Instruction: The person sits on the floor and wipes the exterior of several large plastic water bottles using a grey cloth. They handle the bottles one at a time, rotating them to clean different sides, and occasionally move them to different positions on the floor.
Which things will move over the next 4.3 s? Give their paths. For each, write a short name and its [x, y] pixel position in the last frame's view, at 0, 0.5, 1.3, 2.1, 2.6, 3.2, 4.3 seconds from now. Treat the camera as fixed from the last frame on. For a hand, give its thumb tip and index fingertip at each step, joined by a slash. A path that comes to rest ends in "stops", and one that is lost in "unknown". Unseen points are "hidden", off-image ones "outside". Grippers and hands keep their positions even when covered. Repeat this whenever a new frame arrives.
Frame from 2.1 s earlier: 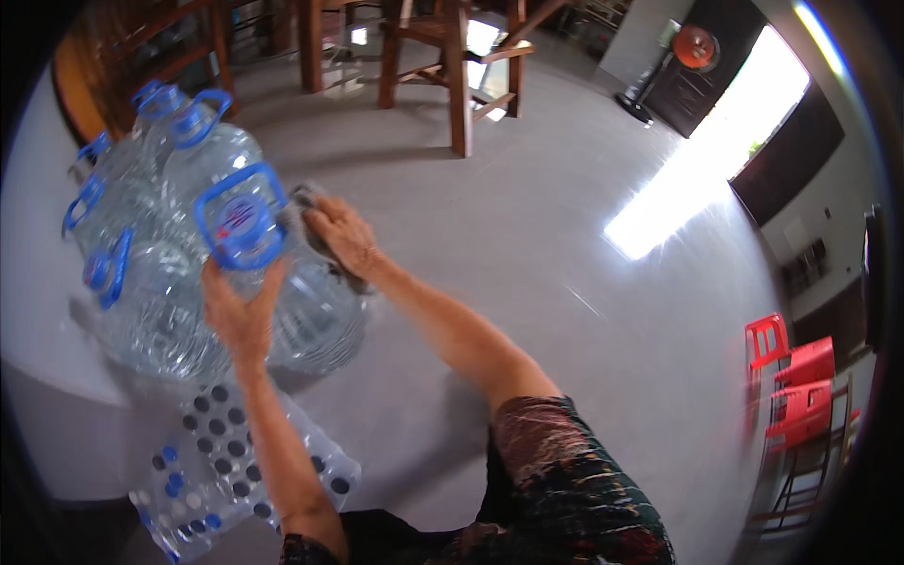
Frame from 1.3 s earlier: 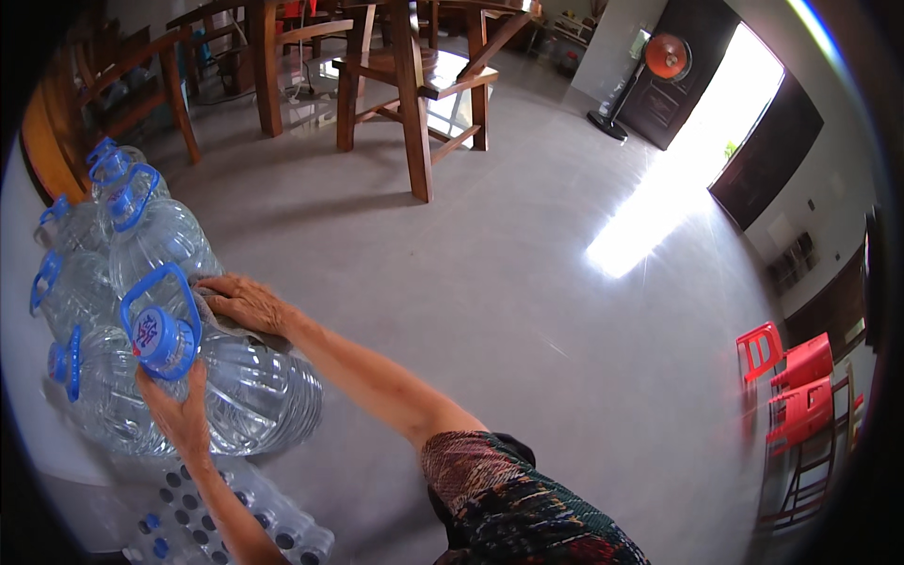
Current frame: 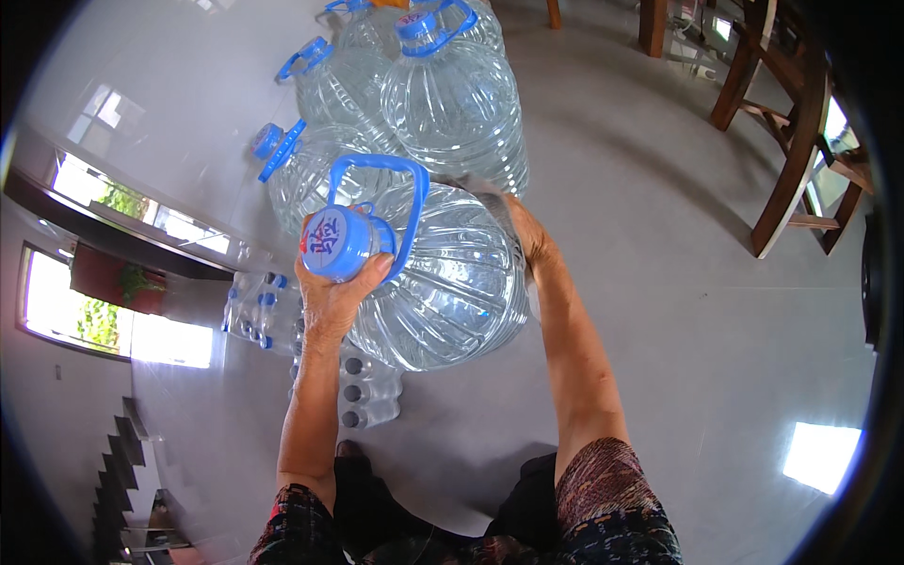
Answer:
grey cloth: [494, 205] [447, 198] [526, 304] [480, 246] [514, 296] hidden [525, 297]
left hand: [390, 257]/[352, 215] [386, 274]/[338, 212] [355, 260]/[322, 216] [417, 235]/[379, 203] [426, 237]/[371, 181] [434, 264]/[353, 180] [422, 261]/[362, 192]
right hand: [470, 185]/[449, 181] [436, 198]/[417, 182] [525, 270]/[512, 271] [450, 233]/[456, 187] [531, 256]/[541, 233] unknown

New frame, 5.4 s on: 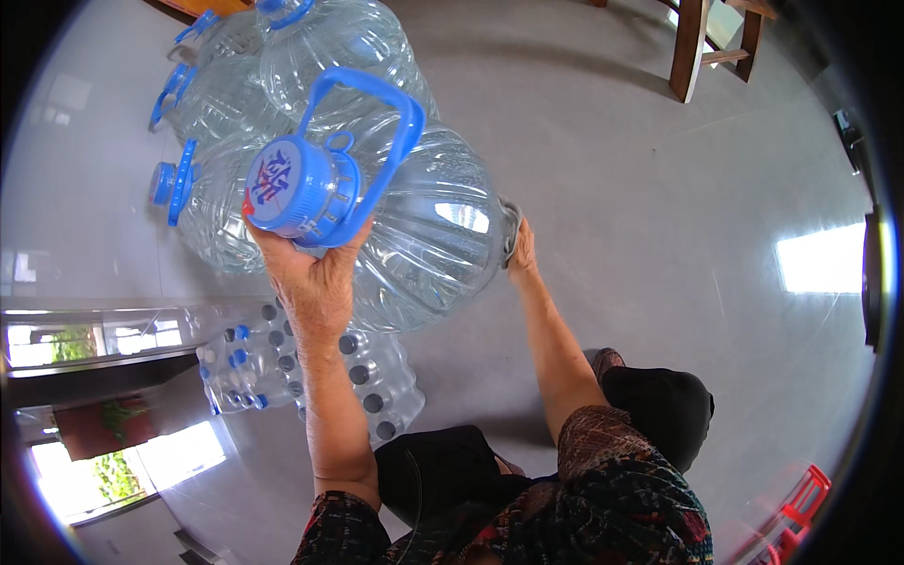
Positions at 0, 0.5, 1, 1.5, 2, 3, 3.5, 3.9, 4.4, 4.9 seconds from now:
grey cloth: [507, 230] [506, 223] [408, 116] [475, 203] [482, 148] [327, 362] [310, 158] [368, 235] [341, 219] [384, 254]
large clear water bottle with blue cap and handle: [395, 219] [406, 223] [410, 225] [399, 219] [378, 229] [322, 274] [356, 259] [379, 234] [415, 227] [397, 246]
left hand: [364, 216]/[275, 181] [344, 213]/[262, 185] [336, 246]/[244, 215] [333, 252]/[271, 227] [384, 223]/[284, 182] [301, 352]/[309, 306] [318, 137]/[330, 120] [364, 239]/[376, 231] [340, 204]/[355, 175] [403, 174]/[418, 168]
right hand: [506, 214]/[500, 203] [490, 246]/[497, 225] [430, 138]/[402, 124] [478, 203]/[468, 190] [470, 130]/[452, 124] [369, 402]/[310, 347] [312, 159]/[286, 111] [354, 113]/[343, 61] [427, 92]/[409, 36] [410, 147]/[413, 60]

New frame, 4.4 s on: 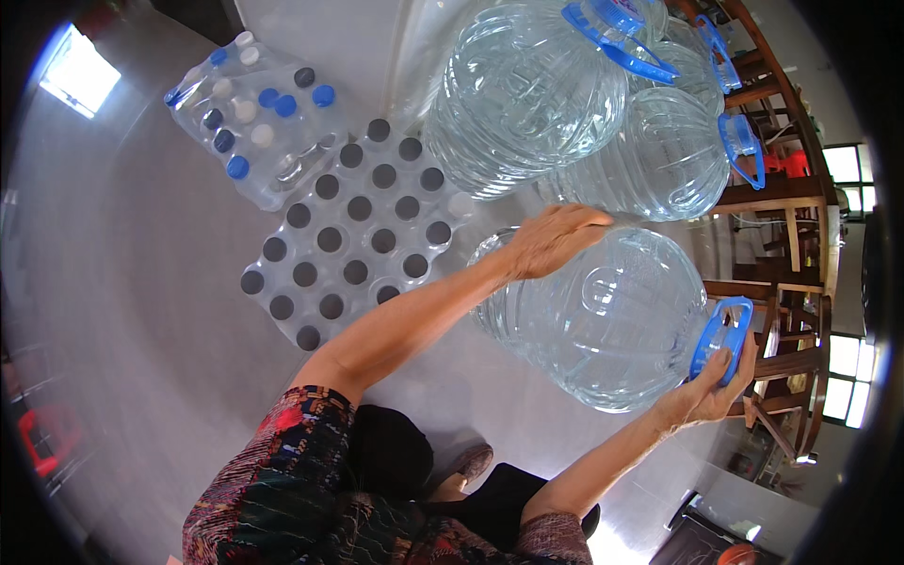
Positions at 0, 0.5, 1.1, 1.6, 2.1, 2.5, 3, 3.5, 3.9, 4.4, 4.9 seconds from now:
grey cloth: [565, 222] [513, 253] [469, 279] [582, 206] [462, 254] [492, 338] [632, 293] [627, 373] [713, 301] [720, 414] [699, 414]
large clear water bottle with blue cap and handle: [605, 318] [599, 319] [603, 308] [602, 320] [600, 311] [602, 311] [612, 318] [627, 320] [598, 304] [608, 298] [605, 300]
left hand: [601, 238]/[607, 226] [566, 226]/[566, 230] [486, 235]/[496, 250] [590, 251]/[591, 215] [484, 241]/[479, 238] [484, 275]/[510, 297] [602, 344]/[655, 317] [603, 384]/[631, 312] [630, 369]/[676, 267] stops
right hand: [730, 354]/[752, 335] [722, 376]/[749, 356] [720, 307]/[744, 291] [717, 320]/[745, 308] [720, 313]/[746, 299] [705, 301]/[740, 290] [693, 316]/[726, 298] [604, 399]/[663, 367] [687, 326]/[713, 293] [724, 416]/[738, 395] [699, 431]/[705, 403]

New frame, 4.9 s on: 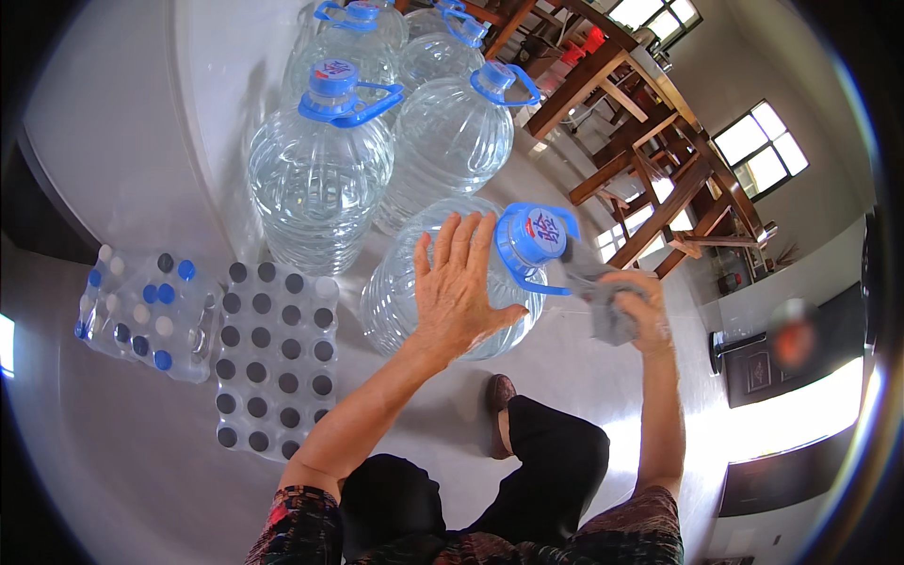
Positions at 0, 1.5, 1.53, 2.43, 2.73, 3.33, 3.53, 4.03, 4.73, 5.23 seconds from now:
grey cloth: [605, 294] [499, 242] [492, 255] [426, 263] [390, 324] [434, 276] [455, 285] [470, 238] [508, 257] [469, 272]
large clear water bottle with blue cap and handle: [455, 280] [500, 302] [499, 303] [476, 334] [475, 358] [467, 344] [469, 340] [459, 317] [460, 281] [467, 268]
left hand: [518, 311]/[488, 219] [554, 331]/[476, 281] [555, 335]/[481, 286] [560, 397]/[541, 382] [546, 404]/[547, 396] [535, 396]/[525, 405] [536, 383]/[516, 396] [508, 338]/[451, 299] [507, 268]/[461, 212] [512, 226]/[476, 183]
right hand: [616, 304]/[602, 283] [512, 252]/[501, 249] [502, 254]/[484, 254] [428, 264]/[414, 269] [412, 309]/[386, 322] [429, 276]/[416, 274] [461, 284]/[441, 280] [484, 274]/[461, 248] [507, 297]/[502, 261] [475, 268]/[456, 253]

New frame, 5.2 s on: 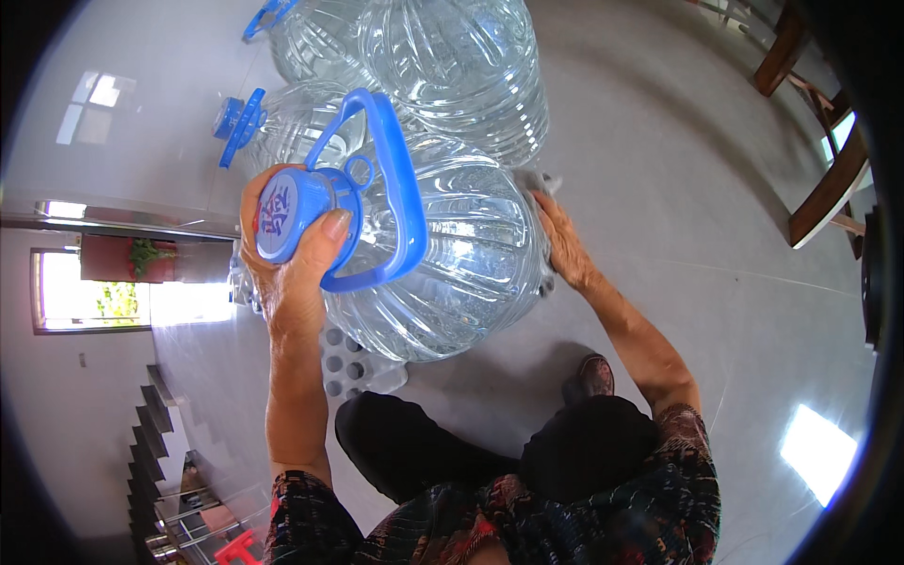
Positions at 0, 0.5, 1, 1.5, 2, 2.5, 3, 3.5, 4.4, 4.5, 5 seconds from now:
grey cloth: [540, 219] [541, 265] [501, 248] [454, 170] [567, 295] [440, 2] outside [548, 88] outside [490, 22] [540, 145]
large clear water bottle with blue cap and handle: [424, 247] [407, 230] [383, 269] [402, 265] stops
left hand: [343, 221]/[299, 174] [306, 185]/[290, 131] [295, 314]/[268, 219] [293, 297]/[268, 208] [194, 280]/[263, 157] [355, 36]/[324, 22] [448, 39]/[362, 4] [448, 42]/[366, 2] stops
right hand: [537, 215]/[527, 191] [522, 278]/[536, 242] [507, 287]/[499, 209] [454, 179]/[432, 175] [557, 245]/[558, 245] [443, 39]/outside [502, 5]/outside [537, 65]/[527, 47] [472, 19]/outside outside [548, 122]/[553, 120]

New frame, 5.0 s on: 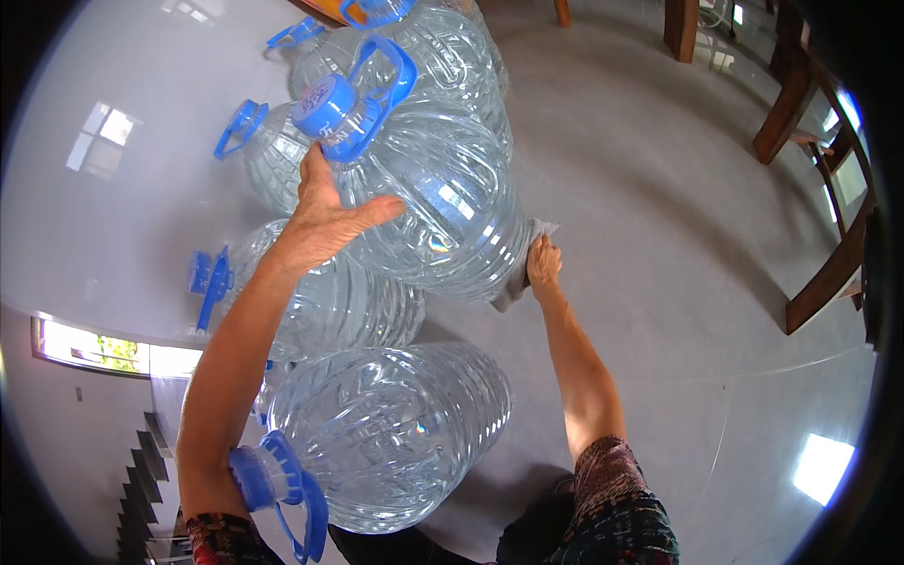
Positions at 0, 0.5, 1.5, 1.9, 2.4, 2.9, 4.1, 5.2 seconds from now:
grey cloth: [523, 261] [470, 158] [396, 283] [346, 178] [449, 293] [526, 195] [496, 236] [469, 235]
left hand: [401, 208]/[325, 136] [389, 182]/[334, 140] [347, 138]/[350, 132] [292, 124]/[329, 117] [387, 174]/[343, 133] [384, 182]/[330, 140] [363, 187]/[310, 148] [382, 185]/[326, 141]
right hand: [531, 238]/[537, 230] [472, 210]/[470, 165] [417, 301]/[391, 286] [348, 240]/[322, 205] [452, 315]/[439, 300] [537, 200]/[542, 164] [506, 207]/[509, 196] [483, 211]/[500, 179]

